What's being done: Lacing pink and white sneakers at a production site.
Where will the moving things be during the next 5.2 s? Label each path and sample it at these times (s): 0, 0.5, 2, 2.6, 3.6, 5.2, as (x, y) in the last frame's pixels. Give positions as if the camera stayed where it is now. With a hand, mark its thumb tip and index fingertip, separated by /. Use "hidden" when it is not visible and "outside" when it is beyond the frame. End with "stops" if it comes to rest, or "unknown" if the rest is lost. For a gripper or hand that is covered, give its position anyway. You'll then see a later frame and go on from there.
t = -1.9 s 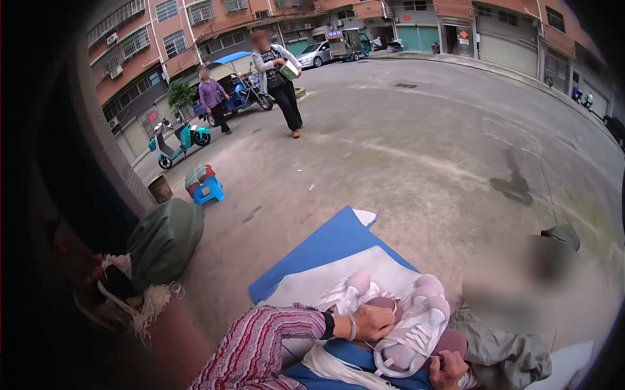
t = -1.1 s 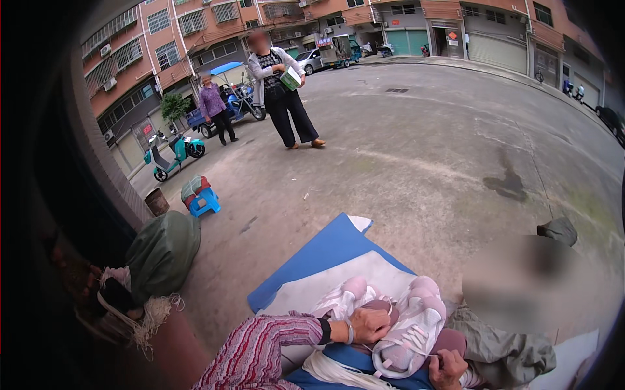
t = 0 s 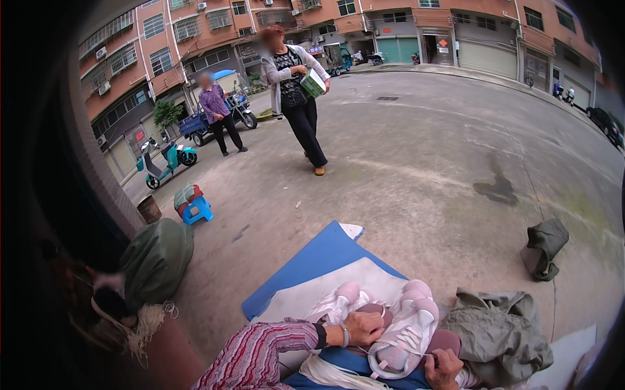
left hand: (382, 330)/(377, 328) (382, 330)/(377, 328) (382, 329)/(375, 328) (377, 319)/(375, 318) (362, 337)/(366, 334) (373, 339)/(374, 338)
right hand: (432, 355)/(434, 355) (430, 356)/(433, 354) (430, 354)/(433, 353) (428, 353)/(431, 352) (415, 366)/(421, 364) (424, 365)/(427, 361)

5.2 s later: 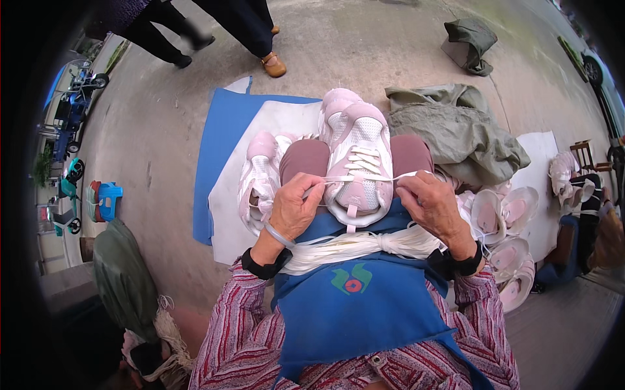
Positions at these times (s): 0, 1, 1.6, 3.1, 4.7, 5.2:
right hand: (400, 192)/(401, 186) (399, 175)/(407, 167) stops

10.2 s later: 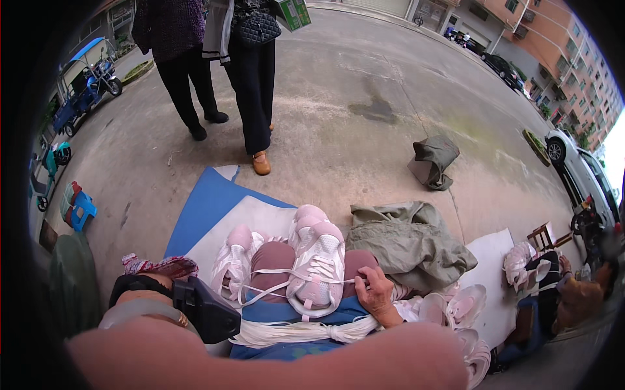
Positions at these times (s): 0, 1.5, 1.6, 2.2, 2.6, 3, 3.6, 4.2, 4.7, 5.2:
white shoelace: (314, 279) (320, 276) (324, 275) (324, 276) (349, 280) (323, 278) stops

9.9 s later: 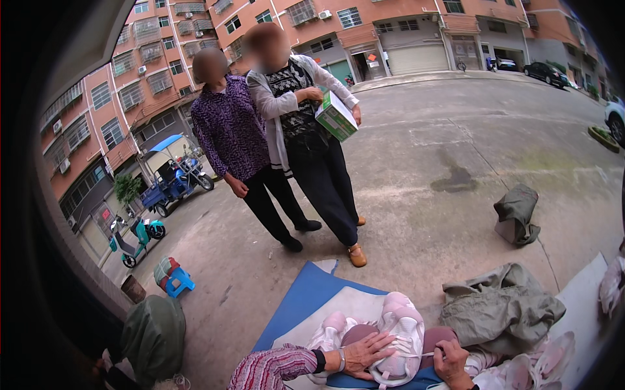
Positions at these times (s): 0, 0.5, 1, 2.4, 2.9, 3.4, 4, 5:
white shoelace: (403, 354) (404, 354) (402, 354) (403, 354) (403, 355) (403, 358) (397, 352) (386, 351)
right hand: (438, 349)/(439, 347) (437, 349)/(438, 346) (437, 349)/(438, 346) (438, 349)/(438, 346) (437, 349)/(438, 346) (437, 351)/(437, 348) (425, 363)/(427, 349) (444, 355)/(444, 348)

